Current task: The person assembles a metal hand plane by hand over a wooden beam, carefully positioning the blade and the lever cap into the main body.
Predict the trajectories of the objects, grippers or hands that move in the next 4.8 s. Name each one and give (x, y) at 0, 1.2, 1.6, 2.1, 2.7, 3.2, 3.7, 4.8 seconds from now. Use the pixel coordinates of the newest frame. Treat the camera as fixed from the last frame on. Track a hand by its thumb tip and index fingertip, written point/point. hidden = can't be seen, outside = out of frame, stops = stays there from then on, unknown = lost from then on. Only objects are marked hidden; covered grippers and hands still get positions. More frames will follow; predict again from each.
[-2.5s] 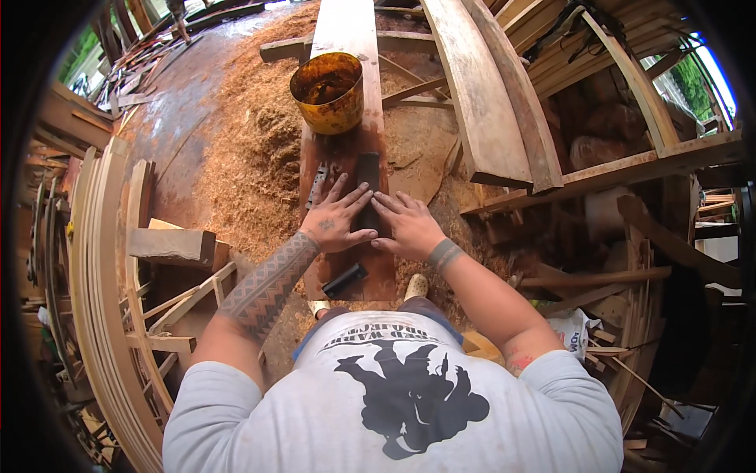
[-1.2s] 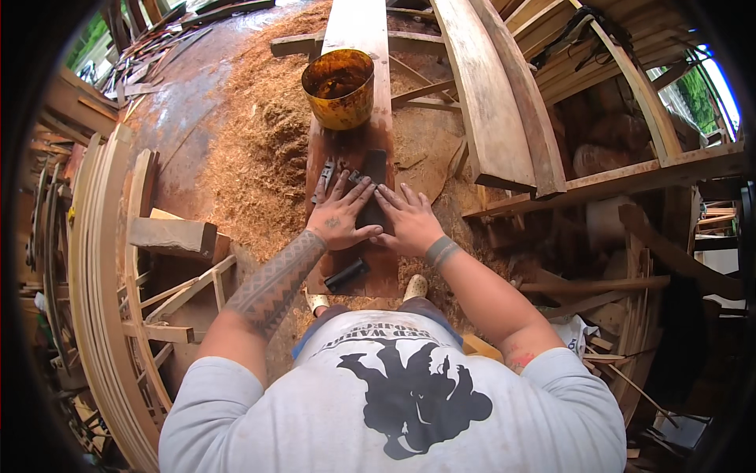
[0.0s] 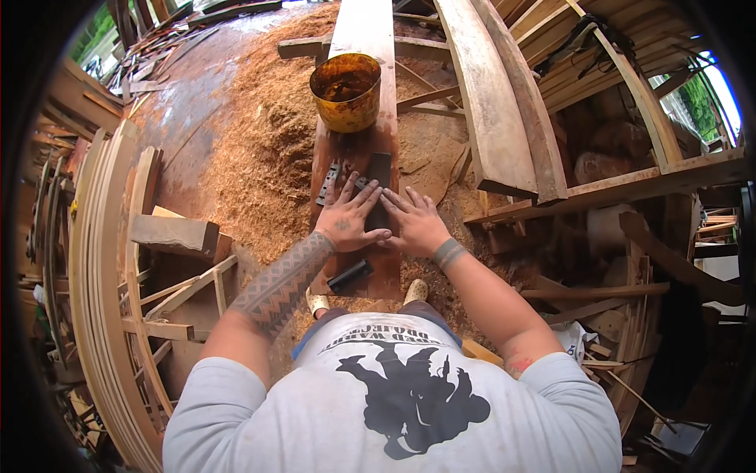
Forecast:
black blade holder body: (348, 276) (348, 276) (358, 270) (342, 257) (336, 238) (327, 224) (325, 218) (317, 231)
slotted metal plane blade: (361, 183) (368, 183) (369, 185) (376, 190) (360, 240) (352, 200) (343, 197) (327, 219)
left hand: (386, 234)/(375, 185) (358, 185)/(348, 160) (357, 283)/(348, 264) (348, 272)/(336, 259) (335, 228)/(346, 230) (323, 215)/(335, 211) (290, 193)/(335, 196) (287, 209)/(324, 206)
right hand: (382, 241)/(385, 195) (377, 227)/(384, 192) (377, 198)/(386, 192) (390, 196)/(392, 196) (361, 252)/(355, 224) (353, 201)/(366, 194) (349, 199)/(365, 200) (332, 226)/(346, 233)

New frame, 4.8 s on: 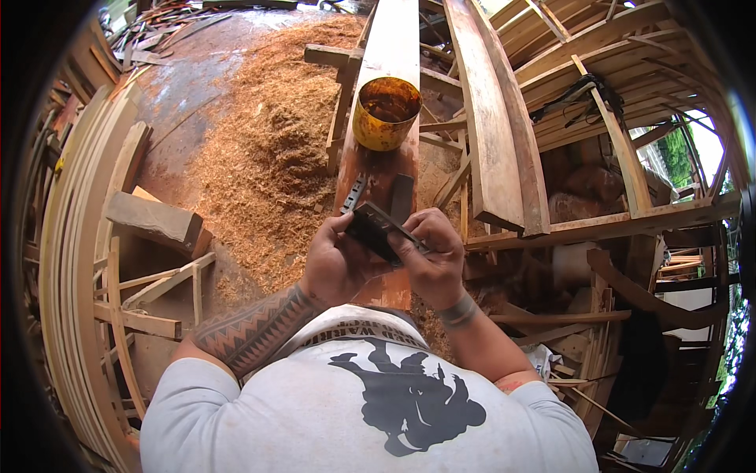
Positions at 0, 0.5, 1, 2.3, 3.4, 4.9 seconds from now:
black blade holder body: (374, 236) (384, 246) (388, 258) (371, 255) (361, 263) (375, 253)
slotted metal plane blade: (393, 227) (400, 242) (404, 257) (397, 257) (393, 209) (408, 216)
left hand: (341, 212)/(382, 215) (350, 212)/(395, 226) (354, 226)/(407, 241) (341, 274)/(382, 229) (344, 226)/(380, 250) (370, 225)/(388, 229)
right hand: (397, 234)/(410, 242) (401, 251)/(416, 253) (413, 269)/(436, 270) (408, 269)/(437, 275) (390, 236)/(406, 241) (409, 244)/(425, 252)

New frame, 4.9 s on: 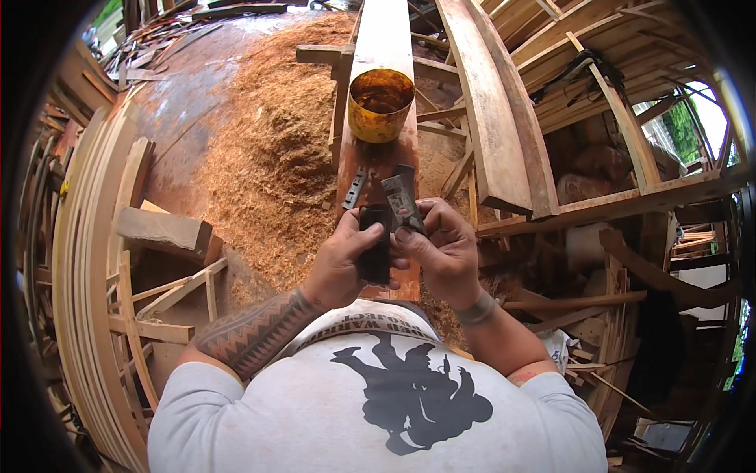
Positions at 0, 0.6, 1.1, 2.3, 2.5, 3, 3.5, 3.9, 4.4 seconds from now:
black blade holder body: (374, 245) (374, 241) (385, 257) (376, 224) (378, 232) (375, 246) (373, 230) stops
slotted metal plane blade: (403, 206) (409, 198) (400, 208) (415, 204) (421, 178) (425, 185) (394, 211) (399, 210) (392, 213)
left hand: (366, 217)/(386, 221) (369, 228)/(368, 205) (382, 257)/(386, 217) (386, 269)/(369, 188) (384, 278)/(376, 190) (383, 296)/(376, 207) (387, 268)/(360, 185) stops
right hand: (406, 234)/(423, 241) (409, 217)/(418, 217) (404, 229)/(397, 221) (405, 275)/(406, 235) (393, 281)/(408, 188) (414, 266)/(416, 181) (411, 238)/(412, 198) (410, 235)/(410, 203) (396, 265)/(392, 210)

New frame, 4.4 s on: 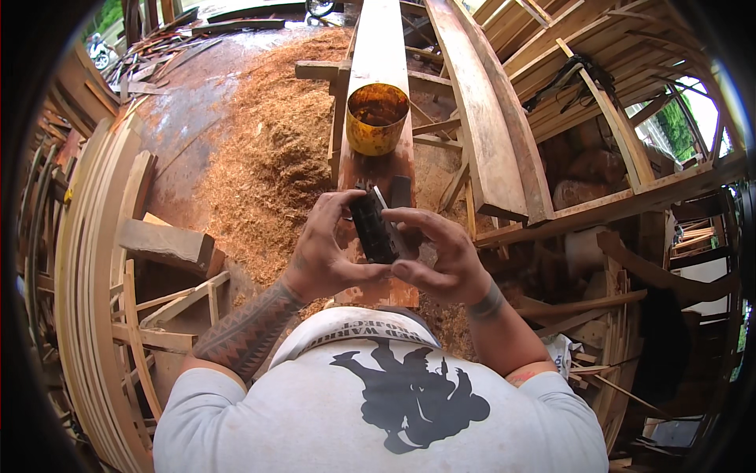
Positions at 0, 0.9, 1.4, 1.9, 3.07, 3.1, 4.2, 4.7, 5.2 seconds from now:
black blade holder body: (372, 229) (385, 245) (387, 246) (391, 246) (418, 228) (418, 228) (460, 216) (467, 214) (466, 220)
slotted metal plane blade: (389, 216) (397, 241) (397, 243) (402, 243) (426, 228) (426, 228) (470, 203) (478, 203) (473, 210)
slotted metal plane blade: (356, 188) (356, 188) (356, 188) (356, 188) (357, 193) (357, 193) (426, 167) (421, 152) (399, 160)
left hand: (385, 269)/(363, 194) (390, 303)/(380, 200) (389, 304)/(381, 200) (391, 300)/(378, 202) (361, 214)/(342, 202) (361, 215)/(342, 203) (397, 162)/(389, 142) (394, 171)/(399, 146) (392, 180)/(393, 171)
right hand: (393, 266)/(388, 213) (398, 304)/(405, 181) (394, 310)/(422, 182) (401, 298)/(415, 188) (415, 268)/(438, 190) (416, 266)/(439, 189) (475, 249)/(459, 157) (500, 248)/(460, 157) (500, 258)/(458, 161)

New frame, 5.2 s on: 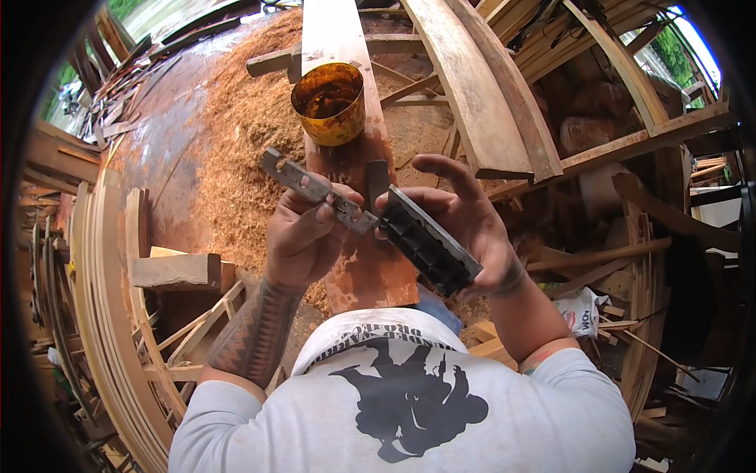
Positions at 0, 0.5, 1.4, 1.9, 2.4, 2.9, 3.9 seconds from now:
black blade holder body: (428, 245) (421, 256) (405, 254) (399, 248) (404, 240) (415, 234) (444, 231)
slotted metal plane blade: (437, 228) (428, 238) (405, 226) (401, 225) (405, 220) (416, 217) (465, 226)
slotted metal plane blade: (319, 192) (345, 199) (385, 233) (382, 238) (393, 251) (404, 255) (415, 233)
left hand: (327, 209)/(326, 195) (348, 227)/(346, 205) (344, 230)/(353, 214) (347, 233)/(358, 212) (359, 240)/(375, 224) (373, 240)/(386, 218) (414, 306)/(415, 283)
right hand: (475, 296)/(413, 155) (473, 303)/(400, 159) (442, 291)/(381, 160) (431, 287)/(377, 153) (428, 281)/(379, 150) (448, 288)/(386, 146) (452, 331)/(487, 123)

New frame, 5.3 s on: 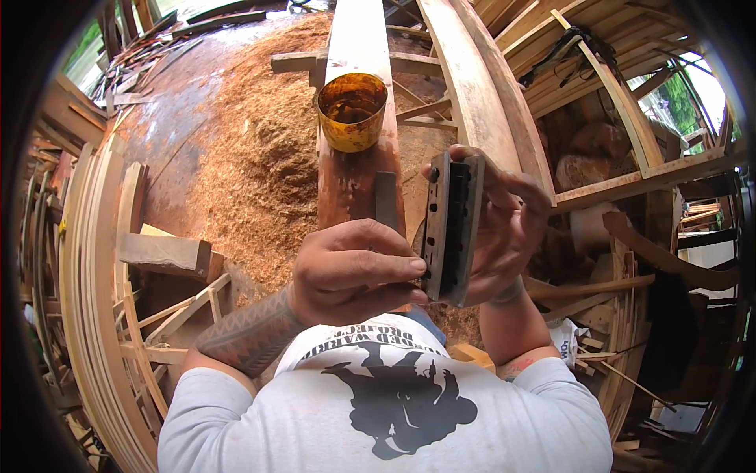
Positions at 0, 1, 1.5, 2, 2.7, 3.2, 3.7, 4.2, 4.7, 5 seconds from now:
black blade holder body: (455, 231) (404, 241) (402, 269) (396, 272) (397, 282) (392, 283) (387, 276) (384, 271) (384, 273) (367, 249)
slotted metal plane blade: (472, 231) (416, 237) (414, 269) (407, 272) (409, 282) (401, 283) (397, 276) (392, 271) hidden hidden
slotted metal plane blade: (435, 227) (395, 238) (393, 264) (388, 269) (389, 278) (383, 279) (380, 271) (376, 268) hidden hidden
left hand: (412, 297)/(423, 267) (411, 263)/(410, 240) (403, 283)/(405, 260) (397, 295)/(399, 266) (399, 297)/(399, 280) (394, 296)/(394, 280) (389, 283)/(387, 273) (389, 285)/(384, 274) (394, 287)/(382, 274) (370, 248)/(372, 250)
right hand: (429, 306)/(513, 170) (398, 298)/(419, 194) (395, 313)/(426, 223) (409, 329)/(435, 227) (412, 251)/(407, 268) (402, 252)/(401, 266) (396, 252)/(398, 245) (400, 245)/(397, 260) (395, 247)/(396, 264) (384, 283)/(388, 269)

